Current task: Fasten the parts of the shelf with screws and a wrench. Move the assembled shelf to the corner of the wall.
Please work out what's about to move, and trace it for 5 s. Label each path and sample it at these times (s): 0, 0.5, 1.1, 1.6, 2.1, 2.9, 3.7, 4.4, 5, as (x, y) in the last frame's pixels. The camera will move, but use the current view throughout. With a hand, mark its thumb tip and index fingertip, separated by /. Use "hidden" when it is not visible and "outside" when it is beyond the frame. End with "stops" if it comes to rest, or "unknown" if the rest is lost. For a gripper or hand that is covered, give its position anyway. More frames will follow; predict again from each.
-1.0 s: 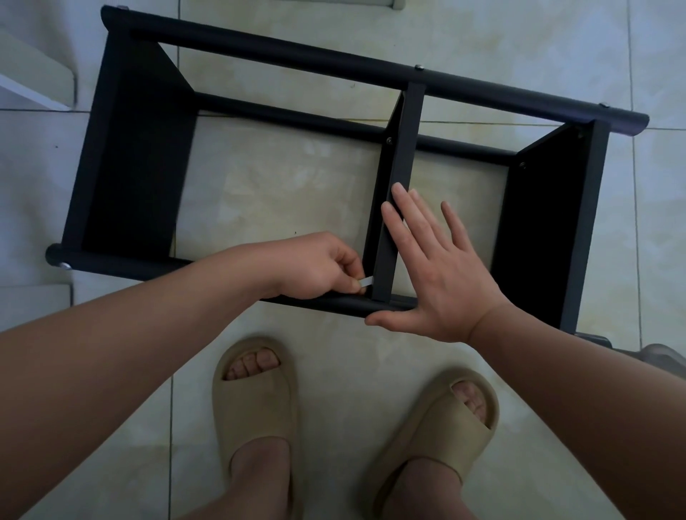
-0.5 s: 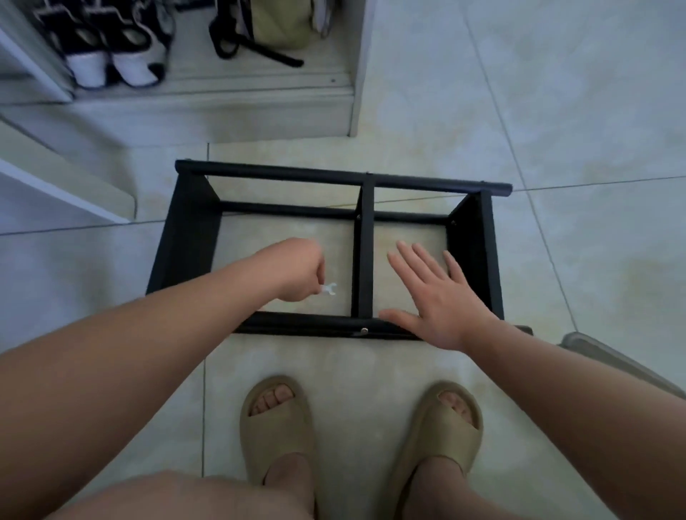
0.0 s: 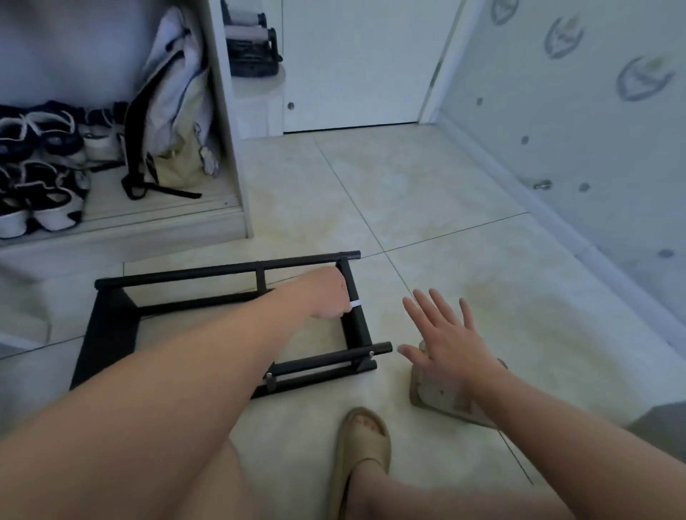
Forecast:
black three-tier shelf: (260, 295) (260, 295) (260, 295) (260, 295) (260, 295) (282, 259) (326, 213) stops
small silver wrench: (353, 305) (424, 359) (434, 395) stops
left hand: (343, 306)/(344, 310) (435, 349)/(417, 352) (422, 355)/(420, 359) (300, 345)/(294, 343) (277, 341)/(262, 340) (297, 279)/(292, 274) (355, 237)/(356, 227) (325, 265)/(315, 261) (255, 297)/(226, 256)
right hand: (399, 340)/(406, 294) (482, 381)/(484, 345) (463, 385)/(463, 358) (383, 321)/(386, 298) (344, 310)/(360, 294) (377, 207)/(368, 195) (366, 134)/(339, 112) (343, 190)/(336, 131) (294, 306)/(295, 258)

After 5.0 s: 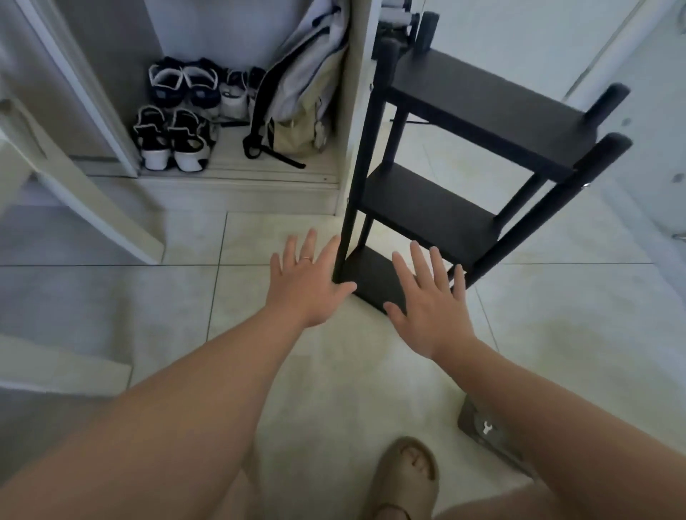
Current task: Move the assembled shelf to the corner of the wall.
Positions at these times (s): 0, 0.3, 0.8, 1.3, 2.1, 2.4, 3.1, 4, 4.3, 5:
black three-tier shelf: (429, 214) (429, 214) (429, 214) (429, 214) (426, 244) (443, 222) (574, 107) (669, 75) (671, 94) (658, 138)
left hand: (352, 278)/(334, 232) (326, 279)/(299, 250) (406, 95)/(334, 67) outside (431, 73)/(398, 96) (463, 30)/(422, 52) outside outside outside outside
right hand: (386, 298)/(399, 252) (366, 306)/(372, 263) (582, 78)/(556, 11) (674, 43)/(675, 20) (569, 145)/(573, 165) (616, 96)/(613, 127) outside outside outside outside

